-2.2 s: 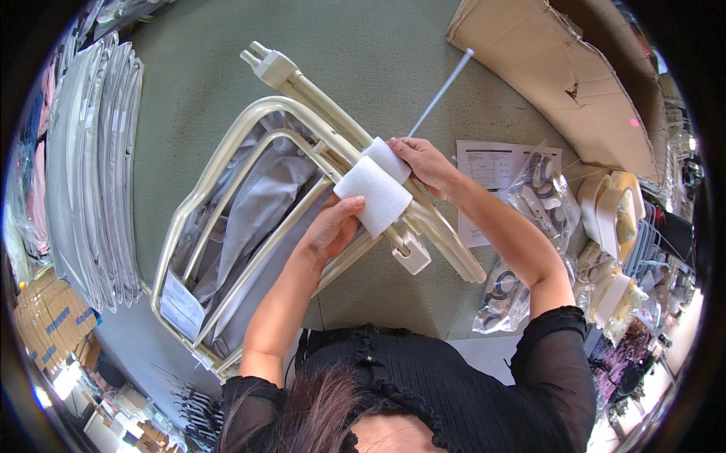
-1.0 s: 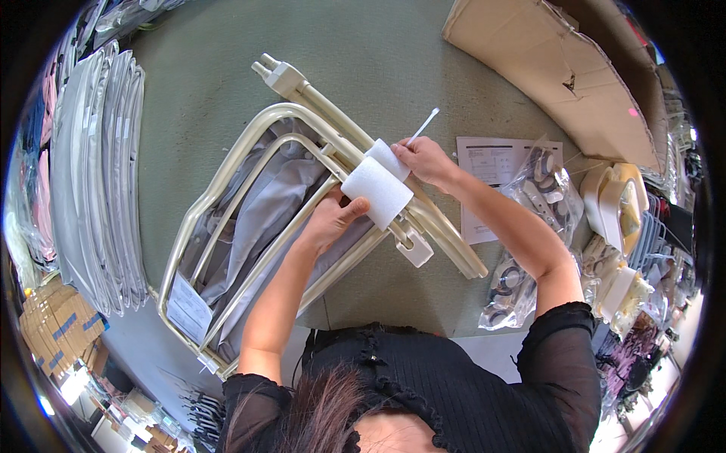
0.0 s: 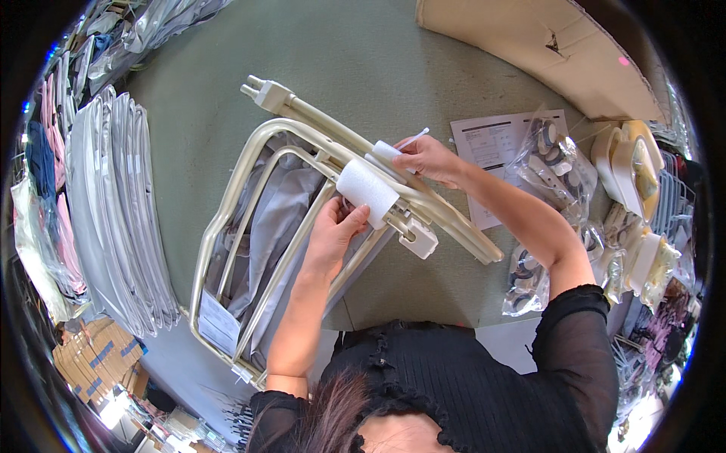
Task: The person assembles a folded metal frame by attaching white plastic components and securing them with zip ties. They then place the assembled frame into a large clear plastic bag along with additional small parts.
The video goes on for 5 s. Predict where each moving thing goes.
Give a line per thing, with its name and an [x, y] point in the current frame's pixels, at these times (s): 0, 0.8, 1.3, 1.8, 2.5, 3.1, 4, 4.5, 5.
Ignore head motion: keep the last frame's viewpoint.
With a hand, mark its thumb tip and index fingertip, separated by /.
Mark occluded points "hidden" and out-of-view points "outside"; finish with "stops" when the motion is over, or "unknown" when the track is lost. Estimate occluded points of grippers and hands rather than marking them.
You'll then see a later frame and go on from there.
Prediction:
white zip tie: [411, 140] [397, 157] [366, 190] [367, 189] [375, 185] [378, 190] [371, 193] [378, 182] [378, 182]
left hand: [364, 201]/[361, 202] [369, 205]/[361, 204] [365, 213]/[350, 213] [365, 196]/[367, 199] [372, 192]/[373, 191] [376, 195]/[373, 190] [373, 199]/[368, 186] [358, 182]/[343, 175] [365, 187]/[354, 177]
right hand: [391, 165]/[389, 162] [380, 165]/[395, 165] [374, 186]/[372, 178] [374, 186]/[369, 179] [379, 183]/[376, 182] [381, 185]/[382, 185] [373, 190]/[372, 185] [383, 201]/[407, 211] [381, 189]/[397, 186]

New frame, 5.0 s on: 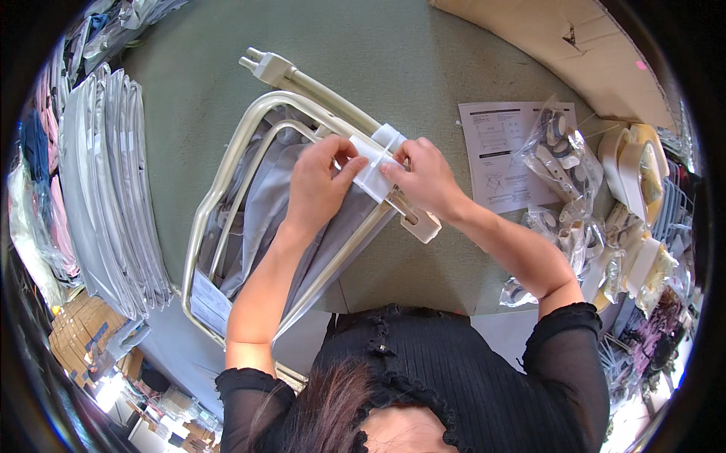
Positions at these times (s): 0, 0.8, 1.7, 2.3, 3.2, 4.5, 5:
white zip tie: [381, 156] [371, 163] [365, 176] [368, 176] [366, 177] [374, 173] [379, 158]
left hand: [366, 165]/[356, 155] [368, 169]/[362, 165] [367, 173]/[361, 195] [328, 179]/[328, 203] [362, 182]/[366, 194] [359, 176]/[367, 193] [274, 242]/[279, 258]
right hand: [383, 168]/[400, 166] [375, 164]/[375, 155] [370, 175]/[376, 159] [385, 171]/[402, 154] [367, 182]/[378, 153] [368, 183]/[376, 147] [461, 167]/[460, 132]

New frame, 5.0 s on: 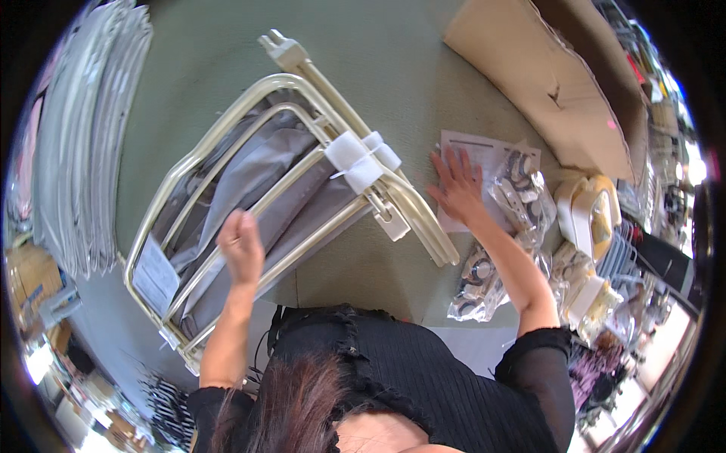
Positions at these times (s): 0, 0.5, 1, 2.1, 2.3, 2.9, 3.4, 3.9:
folded cream metal frame with gray fabric: [267, 202] [253, 206] [214, 215] [223, 222] [203, 226] stops
white zip tie: [355, 163] [371, 135] [296, 77] [221, 127] [211, 119] hidden hidden hidden
white foam wrap: [356, 161] [371, 134] [307, 62] [306, 56] [311, 43] [311, 43] hidden hidden
folded silver-gray fabric pad: [62, 130] [62, 130] [62, 130] [62, 130] [62, 130] [72, 205] [138, 213] [237, 254]
left hand: [244, 216]/[244, 234] [187, 361]/[199, 359] [202, 345]/[219, 328] [233, 345]/[234, 319] [149, 306]/[147, 301] [84, 299]/[94, 299] [102, 274]/[111, 269] [100, 255]/[117, 251]
right hand: [429, 185]/[434, 155] [429, 213]/[434, 168] [407, 98]/[406, 62] [323, 352]/[328, 320] [276, 307]/[281, 288] [86, 290]/[88, 286] [176, 353]/[177, 332] [248, 405]/[262, 377]

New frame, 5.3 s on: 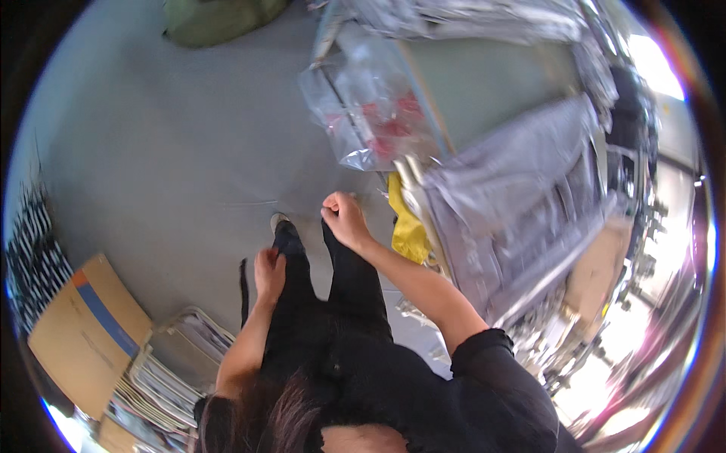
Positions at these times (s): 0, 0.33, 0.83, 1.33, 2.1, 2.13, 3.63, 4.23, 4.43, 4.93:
folded cream metal frame with gray fabric: [422, 210] [422, 210] [422, 210] [422, 210] [422, 210] [422, 210] [422, 210] [452, 312] [452, 316] [439, 274]
folded silver-gray fabric pad: [522, 210] [522, 210] [522, 210] [522, 210] [522, 210] [522, 210] [522, 210] [480, 195] [484, 214] [448, 237]
large clear plastic bag: [369, 113] [397, 101] [342, 115] [276, 165] [219, 262] [227, 277] hidden [524, 180] [515, 195] [488, 219]
left hand: [284, 256]/[276, 251] [283, 290]/[273, 287] [301, 248]/[276, 234] [273, 244]/[263, 239] [110, 265]/[91, 258] [110, 272]/[81, 261] outside [378, 105]/[372, 112] [377, 113]/[372, 115] [325, 161]/[327, 160]
right hand: [329, 209]/[331, 204] [334, 135]/[352, 127] [323, 140]/[325, 144] [263, 194]/[259, 184] [478, 242]/[470, 229] [447, 296]/[459, 267] [628, 342]/[631, 344] [453, 306]/[450, 302] [455, 313]/[451, 308] [411, 340]/[412, 337]

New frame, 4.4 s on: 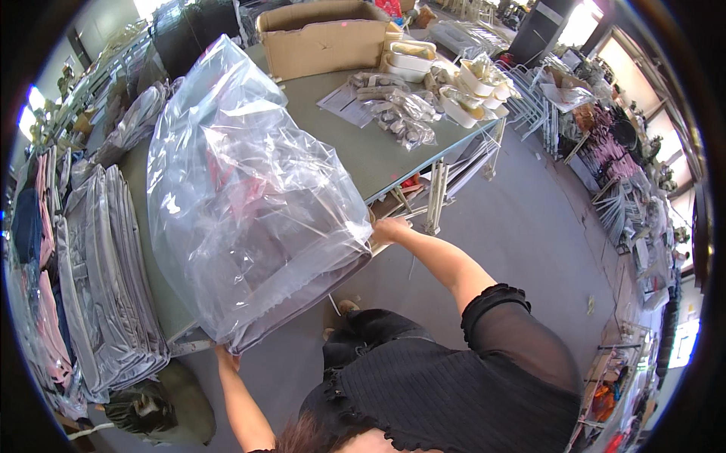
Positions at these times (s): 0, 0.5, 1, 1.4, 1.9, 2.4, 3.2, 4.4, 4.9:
folded cream metal frame with gray fabric: [377, 242] [326, 274] [421, 285] stops
folded silver-gray fabric pad: [272, 226] [292, 270] [254, 228] stops
large clear plastic bag: [252, 193] [273, 226] [274, 238] [249, 212] [261, 233] [227, 177] [176, 128] [238, 86] [268, 86]
left hand: [218, 335]/[224, 331] [250, 374]/[253, 367] [207, 383]/[201, 375] [148, 380]/[148, 367] [203, 386]/[207, 385] [111, 308]/[110, 302] [107, 188]/[104, 178] [122, 201]/[115, 201] unknown
right hand: [377, 235]/[378, 233] [411, 280]/[412, 273] [417, 231]/[410, 219] [395, 173]/[390, 165] [394, 225]/[402, 221] [359, 123]/[362, 121] [321, 80]/[323, 77] [288, 128]/[294, 124] unknown

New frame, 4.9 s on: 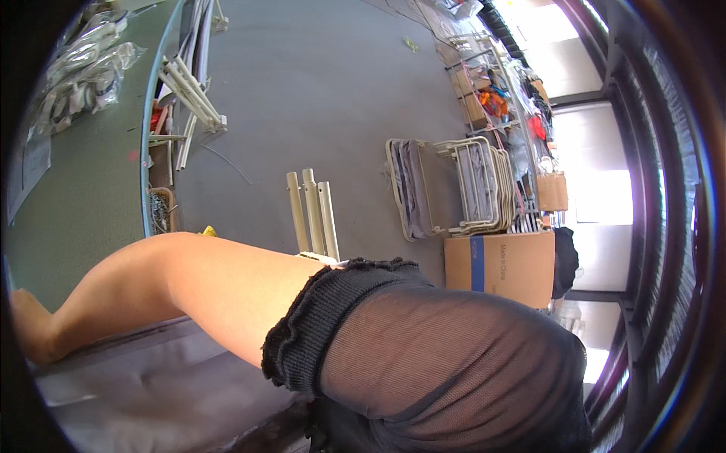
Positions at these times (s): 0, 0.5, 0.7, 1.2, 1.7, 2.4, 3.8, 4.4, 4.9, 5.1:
large clear plastic bag: hidden hidden hidden hidden [41, 339] [92, 361] [149, 375] [125, 411] stops

